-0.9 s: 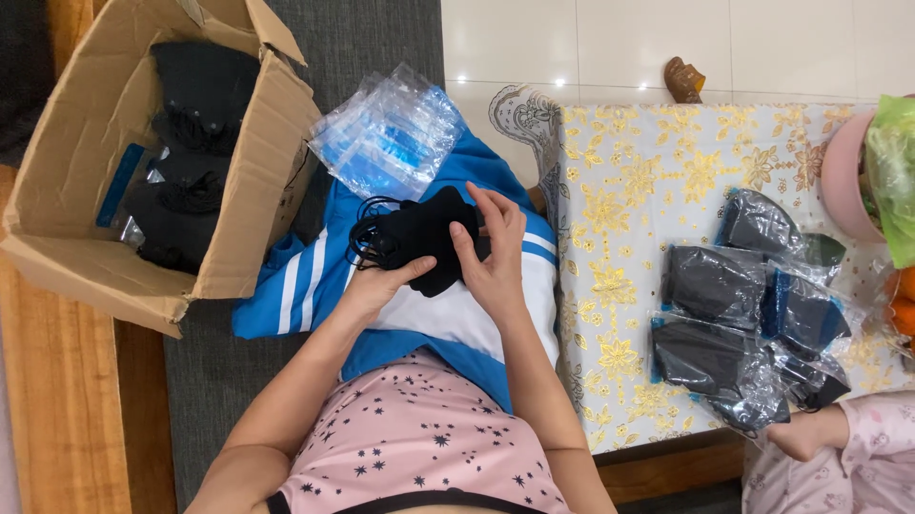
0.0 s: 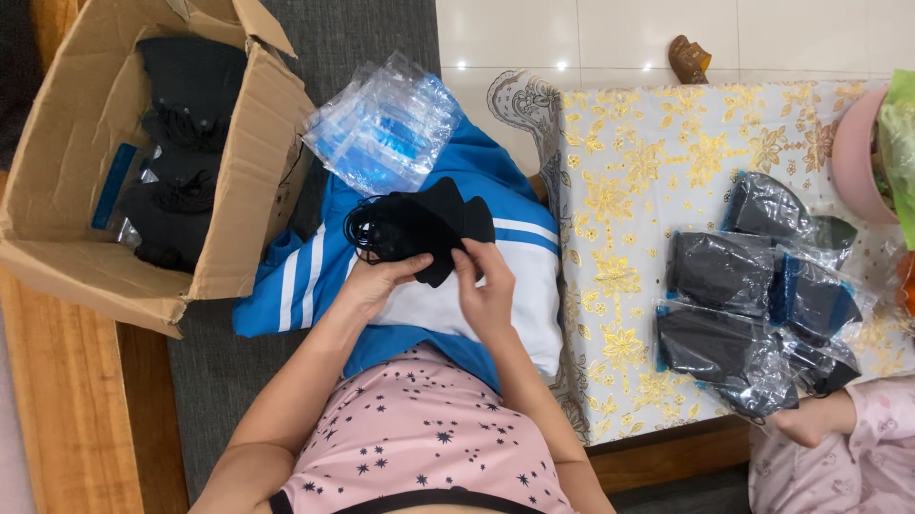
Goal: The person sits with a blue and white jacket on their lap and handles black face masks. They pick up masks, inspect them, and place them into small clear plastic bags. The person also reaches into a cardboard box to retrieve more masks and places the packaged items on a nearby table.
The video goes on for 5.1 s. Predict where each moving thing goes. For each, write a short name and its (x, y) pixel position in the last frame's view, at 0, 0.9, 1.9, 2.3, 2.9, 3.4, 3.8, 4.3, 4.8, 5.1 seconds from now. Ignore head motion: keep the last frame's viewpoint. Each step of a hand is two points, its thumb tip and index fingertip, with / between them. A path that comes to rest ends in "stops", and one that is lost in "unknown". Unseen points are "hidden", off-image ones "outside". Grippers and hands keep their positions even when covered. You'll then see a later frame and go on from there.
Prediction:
stack of black face masks: (412, 230) (374, 201) (419, 219) (425, 232) (409, 223) (409, 226) (353, 191) (373, 201) (401, 208) (424, 225)
black face mask: hidden hidden hidden hidden (448, 207) (475, 220) (462, 226) (465, 231) (476, 218) (476, 218)
left hand: (431, 259)/(414, 231) (401, 224)/(385, 215) (438, 252)/(429, 232) (439, 260)/(428, 234) (434, 250)/(422, 228) (433, 255)/(418, 233) (385, 219)/(369, 210) (404, 224)/(387, 211) (426, 240)/(414, 224) (441, 254)/(430, 235)
right hand: (458, 248)/(457, 242) (480, 259)/(478, 258) (463, 242)/(473, 212) (472, 220)/(481, 186) (456, 232)/(457, 226) (464, 250)/(463, 246) (485, 254)/(485, 254) (482, 263)/(487, 258) (476, 248)/(482, 235) (456, 247)/(476, 210)

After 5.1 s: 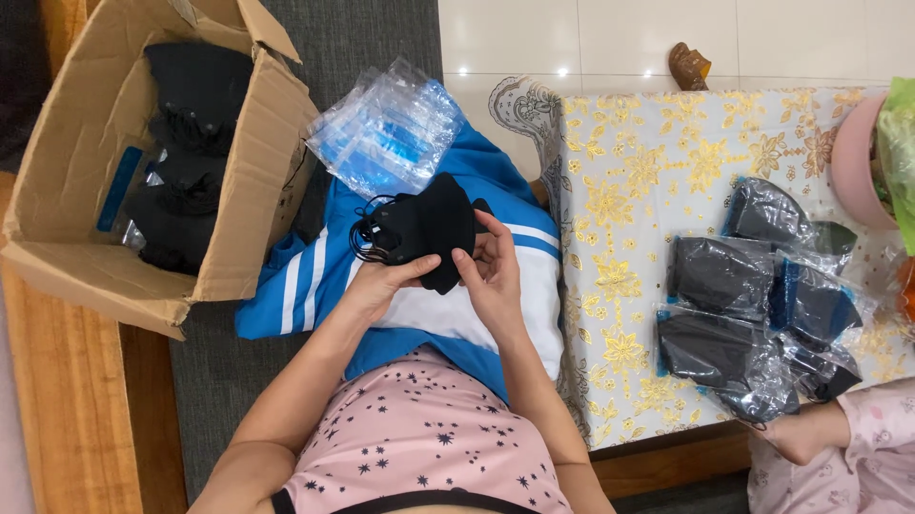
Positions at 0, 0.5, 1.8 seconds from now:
stack of black face masks: (425, 228) (430, 246) (385, 207)
left hand: (441, 258)/(430, 238) (447, 265)/(434, 244) (414, 241)/(401, 227)
right hand: (456, 251)/(476, 214) (474, 232)/(488, 197) (483, 246)/(484, 245)

